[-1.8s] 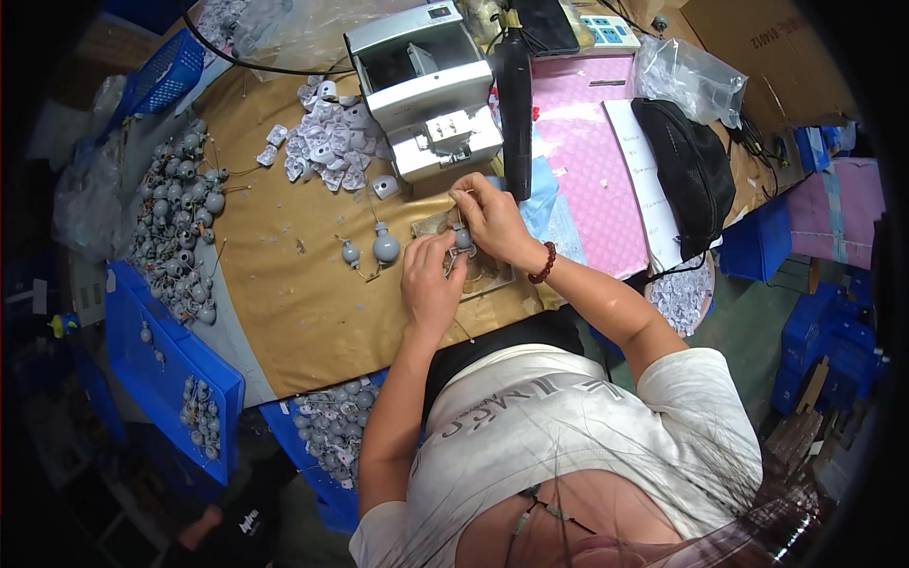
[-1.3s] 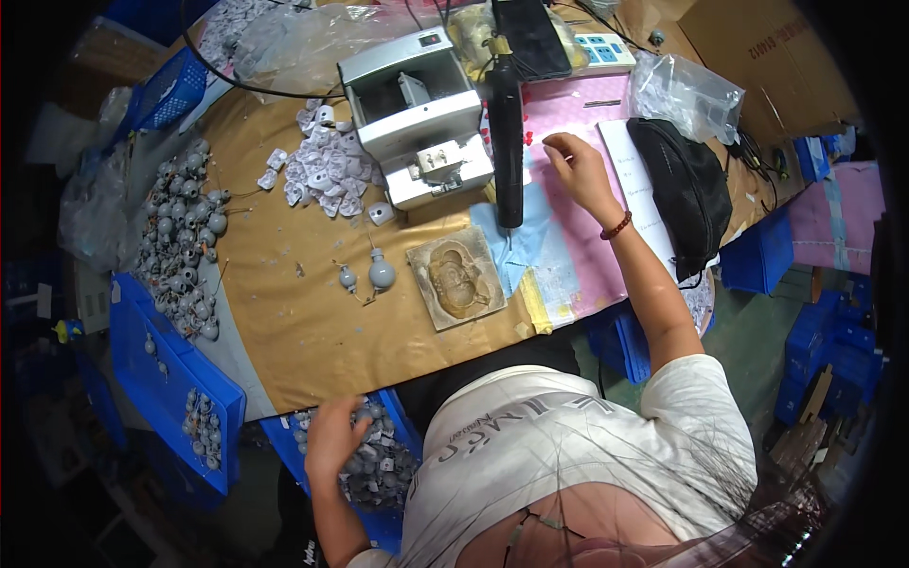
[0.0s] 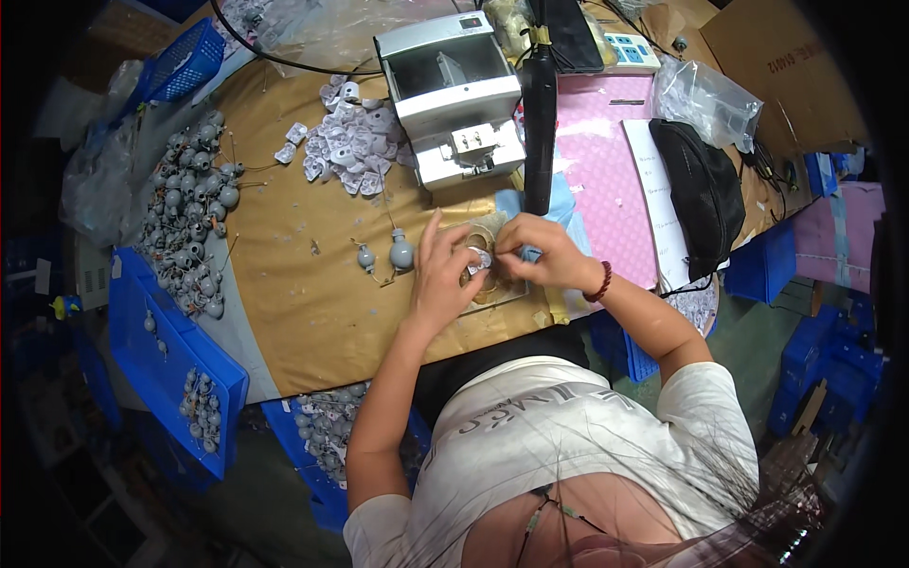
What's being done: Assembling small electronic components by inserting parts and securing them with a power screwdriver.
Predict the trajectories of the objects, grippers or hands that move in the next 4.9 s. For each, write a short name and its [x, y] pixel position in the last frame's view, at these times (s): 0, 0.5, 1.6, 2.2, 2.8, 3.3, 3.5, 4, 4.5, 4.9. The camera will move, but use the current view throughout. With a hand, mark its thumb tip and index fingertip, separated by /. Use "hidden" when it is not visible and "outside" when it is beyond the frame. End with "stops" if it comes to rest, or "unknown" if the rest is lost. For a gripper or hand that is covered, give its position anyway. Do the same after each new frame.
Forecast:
wired pair of gray balls: [396, 256] [398, 255] [444, 301] [464, 290] [451, 279] [491, 259] [507, 252] [510, 232] [481, 245] [476, 243]
left hand: [480, 271]/[473, 261] [430, 275]/[411, 242] [467, 297]/[423, 288] [481, 296]/[456, 278] [467, 291]/[459, 262] [469, 292]/[471, 260] [469, 294]/[475, 264] [470, 295]/[477, 263] [472, 287]/[477, 270] [476, 280]/[475, 271]
right hand: [505, 258]/[503, 251] [492, 276]/[486, 263] [488, 300]/[475, 280] [495, 278]/[481, 265] [497, 278]/[483, 264] [506, 278]/[486, 261] [525, 275]/[503, 249] [507, 248]/[502, 224] [481, 261]/[486, 230] [474, 260]/[481, 223]

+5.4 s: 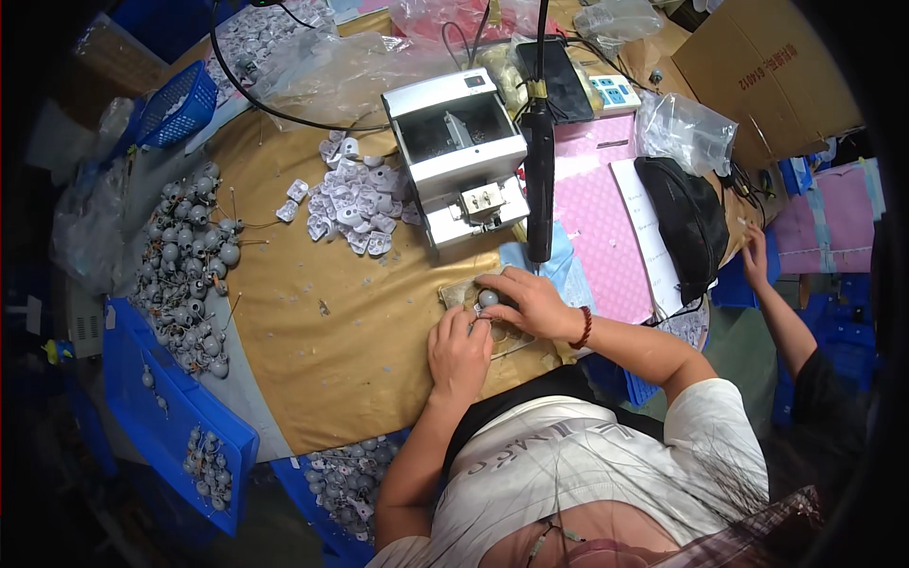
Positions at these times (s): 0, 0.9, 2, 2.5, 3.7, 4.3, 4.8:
black power screwdriver: [538, 177] [538, 177] [494, 152] [531, 233] [557, 162] [534, 171] [534, 171]
left hand: [486, 330]/[484, 325] [489, 324]/[483, 296] [489, 319]/[481, 295] stops
right hand: [487, 317]/[482, 277] [507, 274]/[514, 226] [451, 205]/[459, 152] [476, 290]/[480, 221] [526, 198]/[536, 171] [503, 293]/[502, 283] [500, 280]/[497, 279]

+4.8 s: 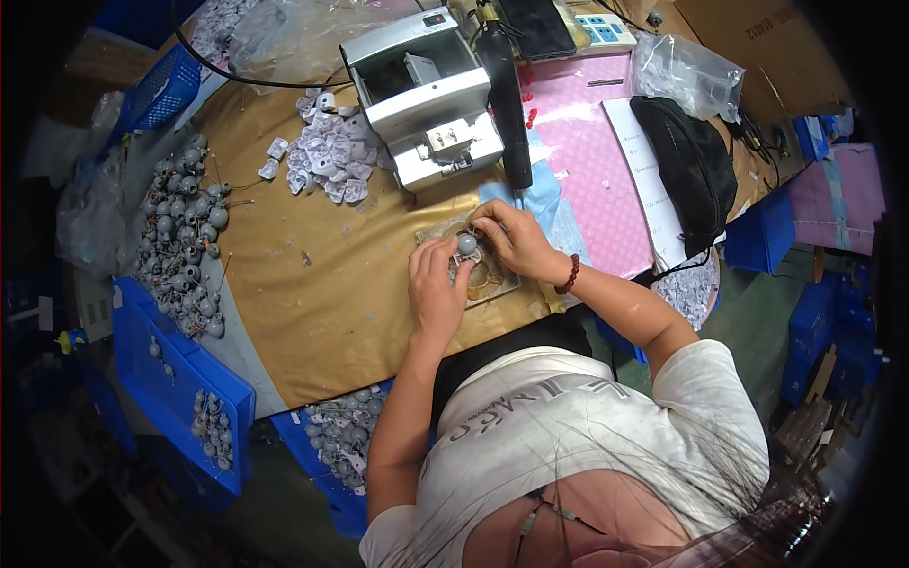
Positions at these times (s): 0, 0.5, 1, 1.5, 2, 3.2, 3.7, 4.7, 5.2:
white plastic cap: hidden hidden hidden hidden hidden [425, 267] [464, 254] [459, 258] [452, 259]
wired pair of gray balls: hidden hidden hidden hidden hidden hidden hidden [298, 283] [305, 333]
wired pair of gray balls: hidden hidden hidden hidden hidden hidden hidden [307, 248] [320, 263]
left hand: [469, 266]/[454, 244] [468, 264]/[454, 243] [468, 264]/[453, 244] [464, 264]/[445, 246] [369, 433]/[355, 413] [432, 288]/[428, 271] [438, 270]/[405, 231] [315, 291]/[294, 265] [313, 357]/[285, 309]
right hand: [478, 222]/[476, 221] [486, 219]/[482, 213] [473, 240]/[460, 229] [468, 231]/[447, 220] [542, 151]/[533, 137] [505, 232]/[504, 224] [481, 265]/[476, 257] [474, 250]/[467, 244] [443, 274]/[427, 259]

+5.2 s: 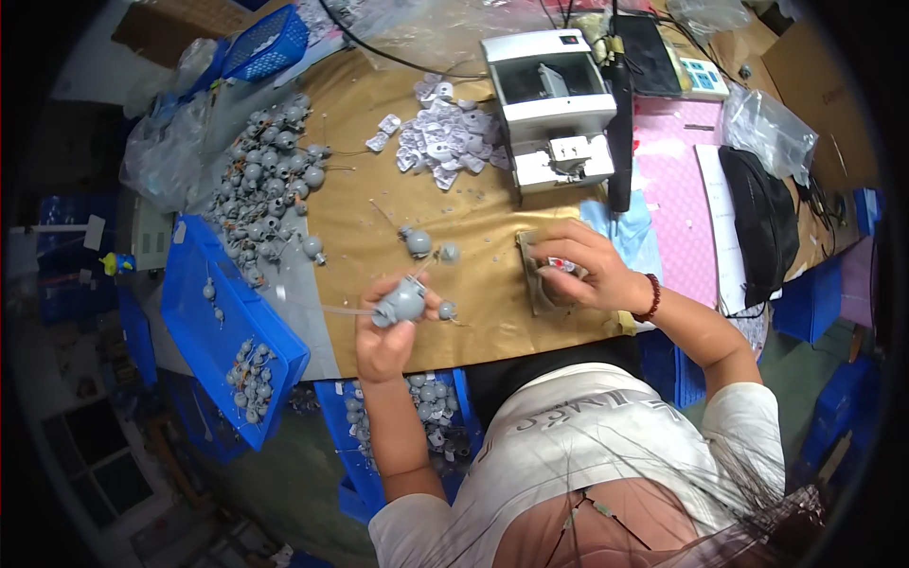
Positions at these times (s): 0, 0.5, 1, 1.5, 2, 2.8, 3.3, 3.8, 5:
black power screwdriver: [619, 133] [619, 133] [619, 133] [619, 133] [619, 133] [619, 133] [619, 133] [619, 133] [611, 173]
wired pair of gray balls: [403, 302] [518, 305] [548, 311] [539, 293] [551, 276] [571, 249] [558, 251] [562, 255] hidden
left hand: [405, 327]/[389, 275] [485, 289]/[517, 284] [556, 314]/[558, 304] [545, 303]/[551, 288] [548, 299]/[556, 266] [547, 295]/[557, 271] [545, 293]/[555, 271] [557, 273]/[556, 247] [559, 272]/[555, 249]
right hand: [546, 274]/[536, 257] [573, 278]/[557, 266] [571, 282]/[569, 272] [572, 285]/[569, 274] [584, 290]/[569, 270] [576, 261]/[566, 232] [566, 261]/[548, 239] [615, 171]/[637, 135] [557, 215]/[563, 149]

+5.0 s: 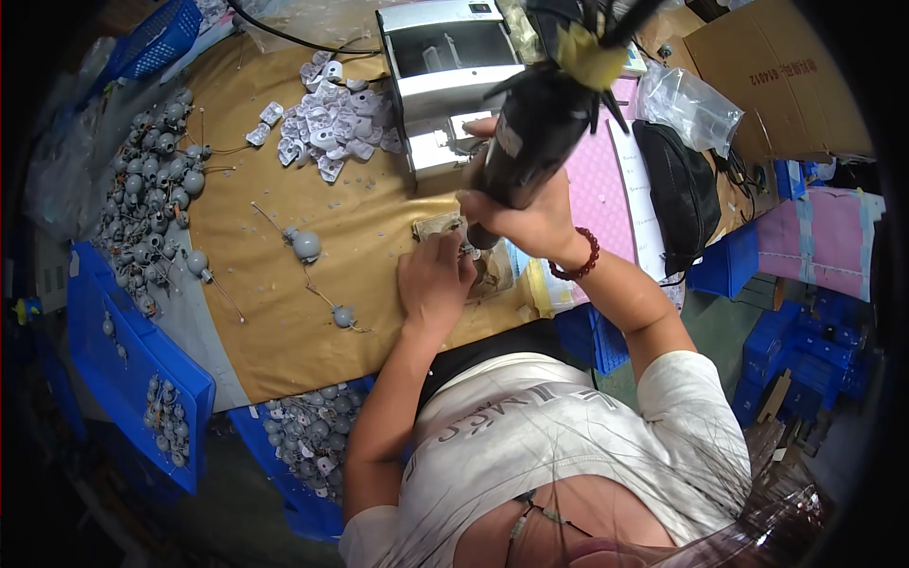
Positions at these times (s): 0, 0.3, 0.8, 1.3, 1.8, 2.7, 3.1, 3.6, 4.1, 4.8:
black power screwdriver: [525, 149] [533, 168] [546, 249] [552, 144] [533, 114] stops
wired pair of gray balls: hidden hidden hidden [465, 238] [469, 245] [380, 322] hidden hidden hidden hidden
wired pair of gray balls: [305, 246] [305, 246] [305, 246] [305, 246] [305, 246] [305, 246] [305, 246] [305, 246] [305, 246] [306, 264]
white plastic cap: hidden hidden hidden hidden hidden hidden hidden [340, 184] [463, 261] [460, 249]
left hand: [465, 261]/[459, 237] [463, 259]/[461, 236] [465, 261]/[463, 233] [465, 259]/[455, 234] [462, 265]/[455, 242] [382, 340]/[371, 320] [308, 385]/[298, 370] [343, 203]/[336, 190] [457, 274]/[454, 257] [304, 280]/[305, 244]
right hand: [463, 201]/[469, 125] [463, 222]/[468, 146] [477, 270]/[481, 240] [487, 190]/[497, 159] [482, 226]/[480, 204] [529, 159]/[521, 161] [542, 132]/[542, 126] [556, 147]/[555, 144] [506, 238]/[507, 231] [473, 273]/[466, 254]

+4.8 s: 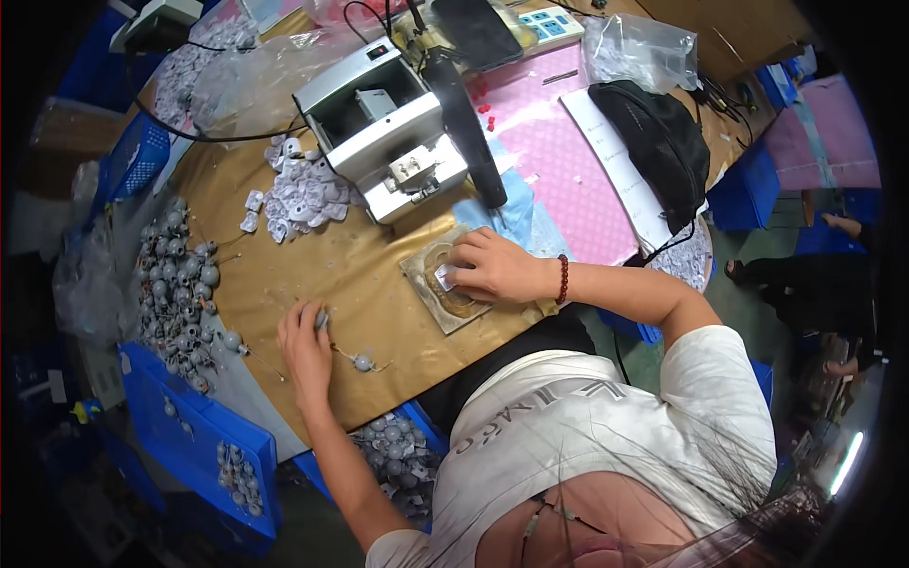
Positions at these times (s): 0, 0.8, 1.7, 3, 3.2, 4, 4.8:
wired pair of gray balls: [321, 321] [416, 336] [440, 316] [493, 248] [490, 240] [427, 243] [439, 235]
small red insert: [464, 262] [449, 277] hidden hidden hidden hidden hidden
left hand: [324, 334]/[316, 304] [435, 328]/[408, 317] [454, 313]/[436, 300] [452, 314]/[451, 278] [453, 310]/[452, 277] stops
right hand: [465, 293]/[452, 278] [468, 299]/[447, 286] [471, 292]/[458, 281] [499, 265]/[475, 251] [492, 254]/[471, 237] [452, 257]/[444, 254] [439, 249]/[424, 235]

